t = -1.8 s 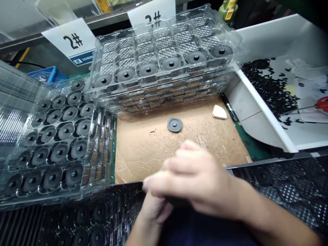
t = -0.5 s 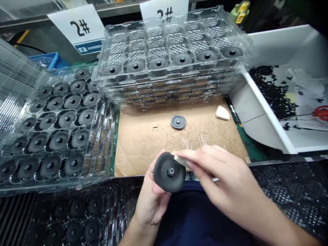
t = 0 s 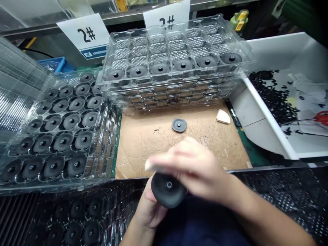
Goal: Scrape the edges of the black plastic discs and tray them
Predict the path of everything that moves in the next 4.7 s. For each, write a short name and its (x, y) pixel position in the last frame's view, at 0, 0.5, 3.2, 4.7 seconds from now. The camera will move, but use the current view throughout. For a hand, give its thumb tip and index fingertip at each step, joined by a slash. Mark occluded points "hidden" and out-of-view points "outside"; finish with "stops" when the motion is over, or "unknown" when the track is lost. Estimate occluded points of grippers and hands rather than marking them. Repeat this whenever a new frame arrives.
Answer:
black plastic disc: (169, 187) (151, 175) hidden hidden
cream triangular scraper pad: (153, 167) (165, 148) stops
left hand: (154, 188)/(171, 163) (134, 173)/(153, 157) (137, 192)/(146, 192) (184, 183)/(184, 159)
right hand: (167, 168)/(149, 168) (176, 151)/(170, 145) (182, 164)/(187, 167) (187, 164)/(172, 163)

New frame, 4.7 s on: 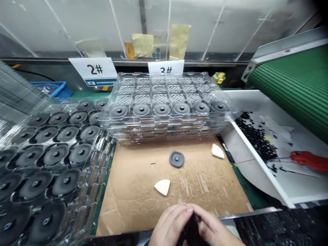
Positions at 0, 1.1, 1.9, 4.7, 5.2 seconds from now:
black plastic disc: (191, 229) outside hidden outside (187, 234)
cream triangular scraper pad: (163, 187) (112, 238) (176, 213) outside (191, 200)
left hand: (191, 245)/(190, 211) outside/(141, 217) unknown
right hand: (196, 221)/(174, 212) outside (190, 227)/(175, 224) outside (191, 208)/(180, 199)

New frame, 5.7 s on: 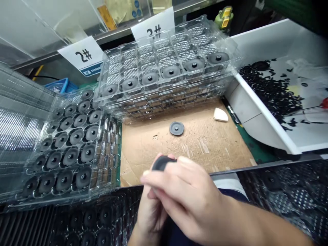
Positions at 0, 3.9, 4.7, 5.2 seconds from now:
black plastic disc: hidden (161, 180) (156, 175) (164, 183)
cream triangular scraper pad: (146, 175) (161, 157) (156, 180) (168, 164)
right hand: (167, 187)/(150, 178) (169, 161)/(156, 161) (153, 182)/(142, 178) (179, 184)/(165, 180)

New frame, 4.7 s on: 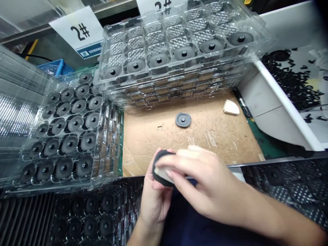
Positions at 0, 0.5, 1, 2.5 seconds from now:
black plastic disc: (165, 168) (175, 177) (188, 188) (169, 184)
cream triangular scraper pad: (164, 174) (181, 157) (178, 149) (174, 151)
right hand: (165, 176)/(151, 171) (199, 178)/(180, 174) (190, 153)/(174, 149) (180, 187)/(173, 180)

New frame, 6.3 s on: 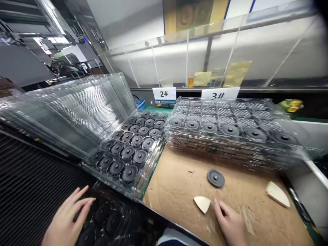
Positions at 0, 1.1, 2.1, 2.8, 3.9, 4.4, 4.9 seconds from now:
left hand: (91, 209)/(94, 204) (140, 232)/(142, 232) (109, 201)/(114, 197) (100, 181)/(111, 170) (108, 179)/(111, 175) (119, 189)/(121, 186) (121, 189)/(122, 187)
right hand: (213, 202)/(214, 214) (213, 204)/(216, 216) (212, 204)/(219, 221) stops

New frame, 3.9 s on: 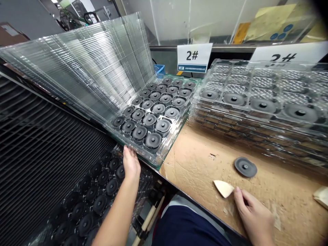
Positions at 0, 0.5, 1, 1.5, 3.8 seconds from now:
left hand: (125, 146)/(128, 143) (136, 156)/(138, 154) (138, 157)/(139, 154) (129, 155)/(134, 153) unknown

